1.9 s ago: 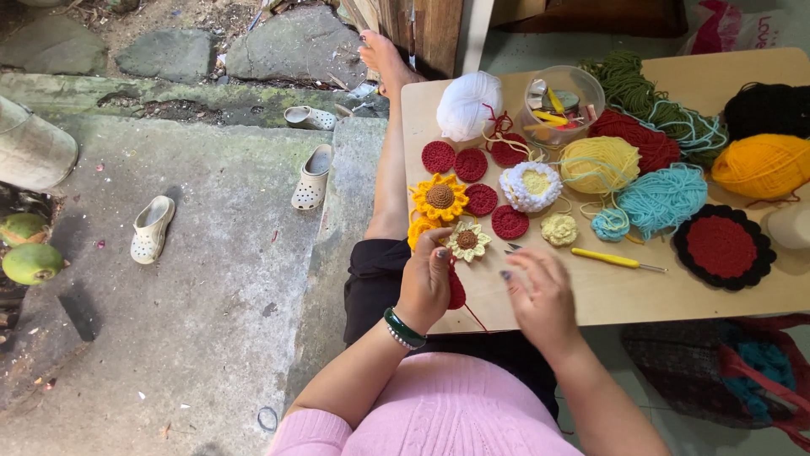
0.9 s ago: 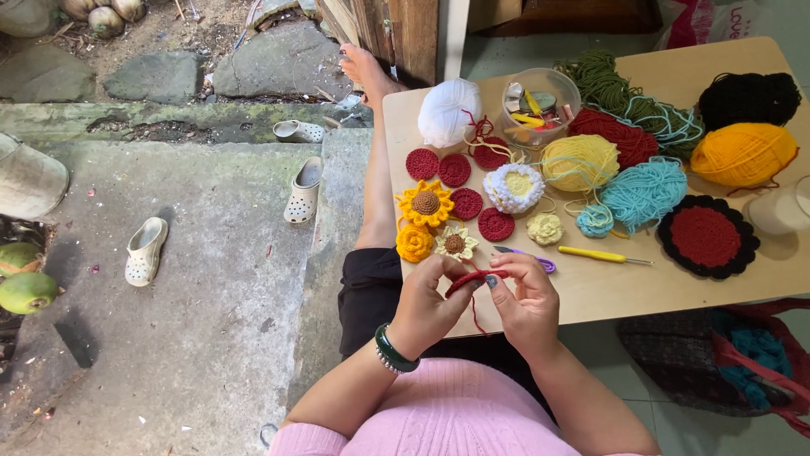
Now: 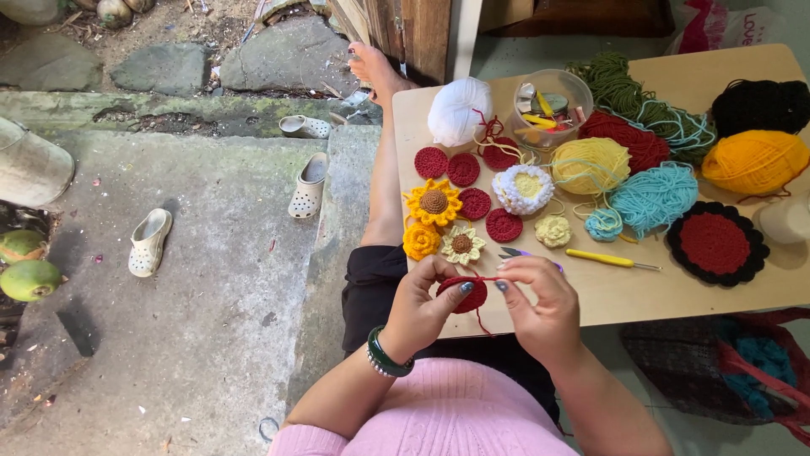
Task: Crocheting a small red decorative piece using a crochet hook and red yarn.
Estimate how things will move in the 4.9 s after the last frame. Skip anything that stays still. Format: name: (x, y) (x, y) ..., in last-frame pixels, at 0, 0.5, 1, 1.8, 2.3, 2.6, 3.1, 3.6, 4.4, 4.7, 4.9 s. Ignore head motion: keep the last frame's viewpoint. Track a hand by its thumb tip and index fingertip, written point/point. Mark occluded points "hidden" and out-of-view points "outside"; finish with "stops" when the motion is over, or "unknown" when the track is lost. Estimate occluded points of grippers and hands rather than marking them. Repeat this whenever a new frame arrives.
small red crocheted circle with yarn tails: (462, 294) (458, 289) (462, 303) (453, 285) (445, 287) (446, 289) (450, 289) (449, 281) (447, 285) (442, 295) (445, 302)
left hand: (470, 286)/(461, 282) (466, 282)/(455, 275) (479, 307)/(472, 270) (448, 270)/(453, 269) (440, 267)/(444, 258) (463, 289)/(452, 256) (474, 287)/(471, 279) (445, 265)/(453, 249) (451, 270)/(455, 263) (448, 274)/(449, 272) (453, 280)/(452, 278)
right hand: (499, 279)/(498, 276) (531, 260)/(530, 258) (512, 255)/(510, 252) (460, 289)/(461, 282) (474, 283)/(471, 277) (478, 271)/(474, 265) (483, 265)/(477, 263) (449, 281)/(454, 269) (467, 279)/(465, 264) (485, 266)/(499, 248) (499, 257)/(494, 261)

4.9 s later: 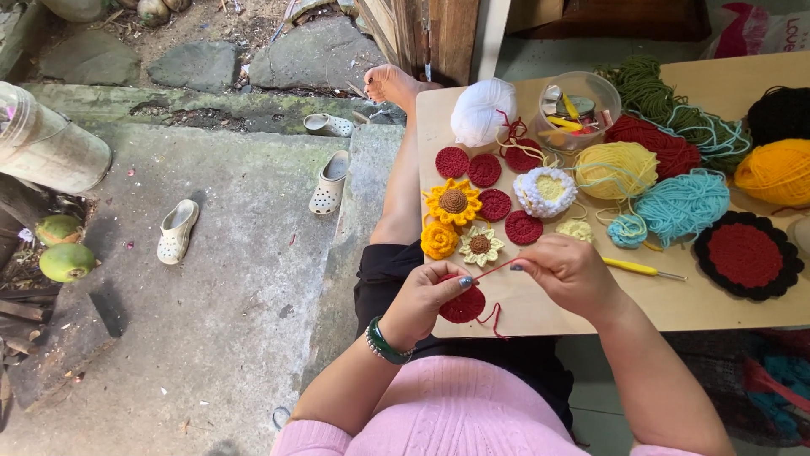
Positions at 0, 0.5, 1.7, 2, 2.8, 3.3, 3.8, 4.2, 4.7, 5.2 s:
small red crocheted circle with yarn tails: (462, 303) (469, 315) (478, 282) (477, 278) (463, 285) (478, 293) (474, 293) (463, 297) (473, 294) (478, 294)
left hand: (471, 281)/(469, 279) (479, 293)/(477, 291) (463, 290)/(454, 242) (459, 276)/(460, 272) (448, 275)/(449, 258) (434, 273)/(445, 262) (460, 276)/(467, 285) (471, 288)/(468, 280) (461, 283)/(463, 283) (468, 294)/(462, 255)
right hand: (518, 259)/(513, 263) (509, 244)/(509, 255) (494, 258)/(494, 263) (483, 276)/(489, 274) (474, 283)/(470, 280) (506, 275)/(494, 294) (460, 297)/(462, 299) (455, 299)/(459, 302) (466, 291)/(468, 302) (489, 270)/(477, 271)

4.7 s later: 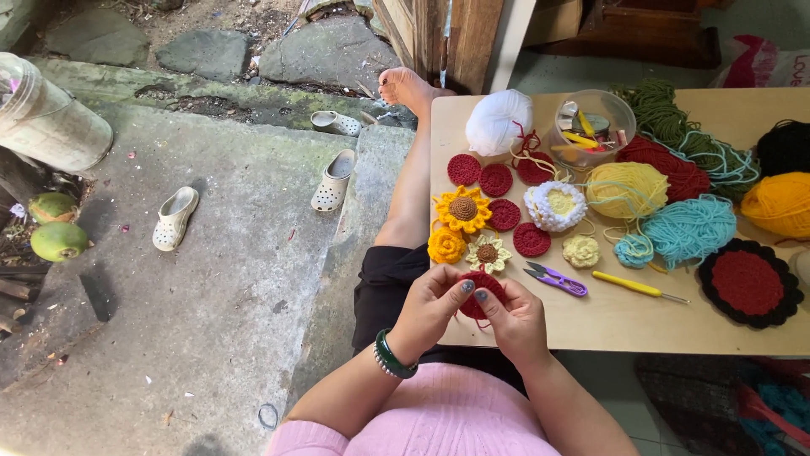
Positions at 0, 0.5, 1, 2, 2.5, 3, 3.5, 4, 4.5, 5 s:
small red crocheted circle with yarn tails: (481, 295) (486, 295) (469, 277) (488, 312) (488, 313) (462, 300) (466, 299) (460, 306) (468, 308) (476, 317)
left hand: (471, 283)/(471, 283) (476, 294)/(472, 256) (466, 279)/(467, 248) (477, 330)/(483, 298) (488, 351)/(492, 312) (450, 296)/(457, 298) (462, 300)/(464, 278) (474, 304)/(466, 296) (479, 311)/(476, 289) (479, 313)/(485, 303)
right hand: (475, 292)/(476, 302) (499, 272)/(487, 273) (460, 338)/(464, 294) (505, 332)/(516, 292) (523, 325)/(514, 308) (513, 310)/(509, 286) (476, 314)/(485, 305) (487, 302)/(483, 299) (490, 307)/(486, 308) (489, 304)/(487, 313)

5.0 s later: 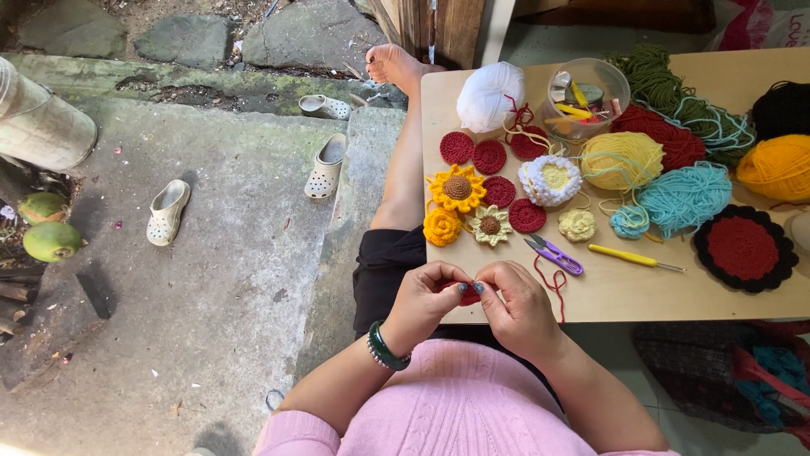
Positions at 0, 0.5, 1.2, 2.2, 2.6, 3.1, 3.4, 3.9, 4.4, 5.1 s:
small red crocheted circle with yarn tails: (467, 295) (472, 300) (472, 298) (470, 276) (467, 276) (462, 261) (469, 280) (467, 271) (471, 263) (462, 256)
left hand: (470, 291)/(476, 280) (472, 294)/(477, 286) (468, 279)/(470, 273) (460, 262)/(461, 254) (467, 270)/(466, 257) (451, 258)/(462, 243) (463, 272)/(471, 261) (462, 268)/(453, 236) (453, 264)/(439, 246) (446, 272)/(461, 244)
right hand: (479, 281)/(477, 290) (478, 278)/(479, 289) (476, 277)/(475, 271) (464, 281)/(484, 238) (466, 283)/(473, 246) (494, 275)/(500, 288) (477, 256)/(473, 257) (473, 257)/(474, 252) (468, 268)/(485, 233) (473, 262)/(469, 262)

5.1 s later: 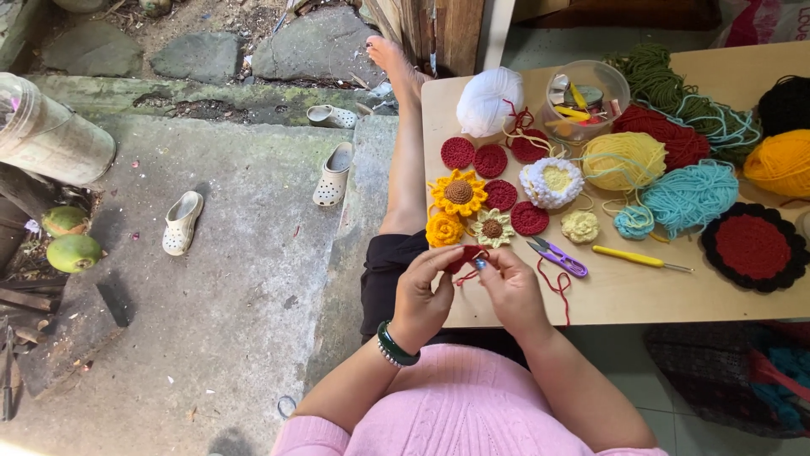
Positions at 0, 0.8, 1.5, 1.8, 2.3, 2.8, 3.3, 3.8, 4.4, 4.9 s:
small red crocheted circle with yarn tails: (466, 258) (472, 275) (473, 277) (471, 277) (472, 277) (473, 279) (457, 259) (466, 272) stops
left hand: (450, 274)/(464, 246) (473, 289)/(477, 285) (476, 284)/(476, 281) (473, 280)/(474, 280) (458, 278)/(455, 258) (458, 281)/(462, 269) (475, 320)/(469, 277) (461, 276)/(462, 256) (455, 287)/(460, 267) (458, 280)/(467, 267)
right hand: (478, 265)/(474, 264) (492, 297)/(491, 291) (494, 314)/(486, 309) (504, 326)/(495, 321) (501, 323)/(501, 302) (477, 312)/(470, 289) (480, 287)/(460, 253) (470, 288)/(467, 264) (471, 310)/(465, 286) (487, 289)/(493, 289)

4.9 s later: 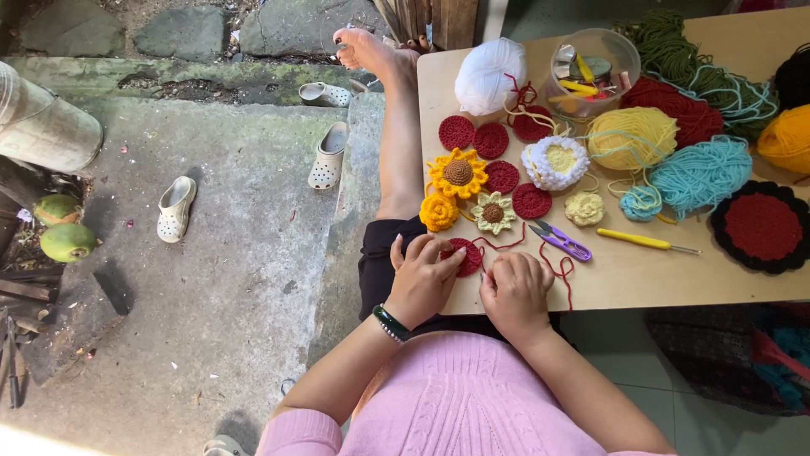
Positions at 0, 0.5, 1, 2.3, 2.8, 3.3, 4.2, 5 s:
small red crocheted circle with yarn tails: (462, 257) (461, 270) (487, 286) (476, 291) (473, 287) (472, 280) (473, 263) (478, 270)
left hand: (456, 266)/(464, 253) (459, 280)/(460, 274) (474, 282)/(474, 272) (468, 285)/(472, 289) (459, 288)/(469, 306) (473, 281)/(475, 267) (468, 273)/(478, 262) (478, 275)/(479, 255)
right hand: (486, 275)/(492, 274) (520, 275)/(520, 259) (483, 287)/(489, 285) (513, 283)/(513, 275) (487, 292)/(483, 282) (483, 278)/(483, 272) (498, 289)/(495, 289) (507, 265)/(516, 242)

